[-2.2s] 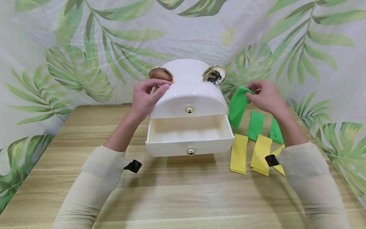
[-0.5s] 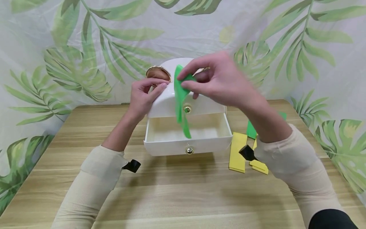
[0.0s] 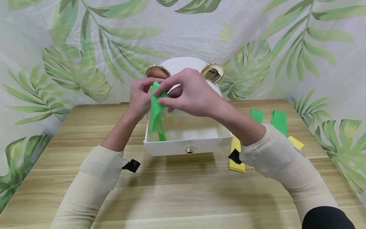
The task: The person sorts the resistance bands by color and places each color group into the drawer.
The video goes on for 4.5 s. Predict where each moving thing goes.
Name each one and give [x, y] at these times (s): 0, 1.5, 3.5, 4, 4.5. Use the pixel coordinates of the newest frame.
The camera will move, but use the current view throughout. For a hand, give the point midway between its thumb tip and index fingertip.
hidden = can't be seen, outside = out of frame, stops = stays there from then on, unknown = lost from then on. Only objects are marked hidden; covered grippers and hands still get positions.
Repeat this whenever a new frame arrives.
green resistance band: [157, 111] [197, 134] stops
right hand: [149, 102] [201, 131] unknown

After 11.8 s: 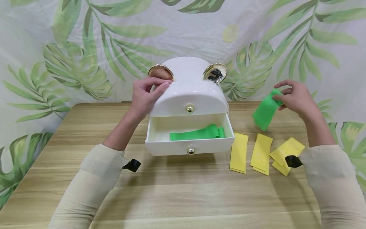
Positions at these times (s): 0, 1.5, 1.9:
green resistance band: hidden [248, 99] [235, 100]

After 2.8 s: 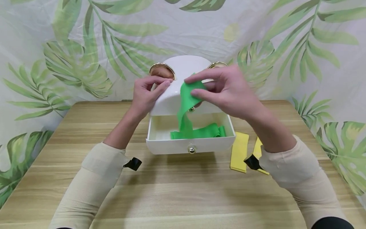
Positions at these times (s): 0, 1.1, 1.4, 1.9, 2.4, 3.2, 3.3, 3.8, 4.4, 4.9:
wide white drawer with gold knob: [191, 141] [191, 141] [191, 141] [191, 141] [190, 140] [189, 125] [189, 123] stops

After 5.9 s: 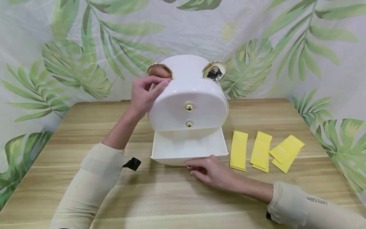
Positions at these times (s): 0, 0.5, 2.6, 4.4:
yellow resistance band: [238, 151] [238, 151] hidden [167, 133]
right hand: [177, 168] [203, 156] unknown

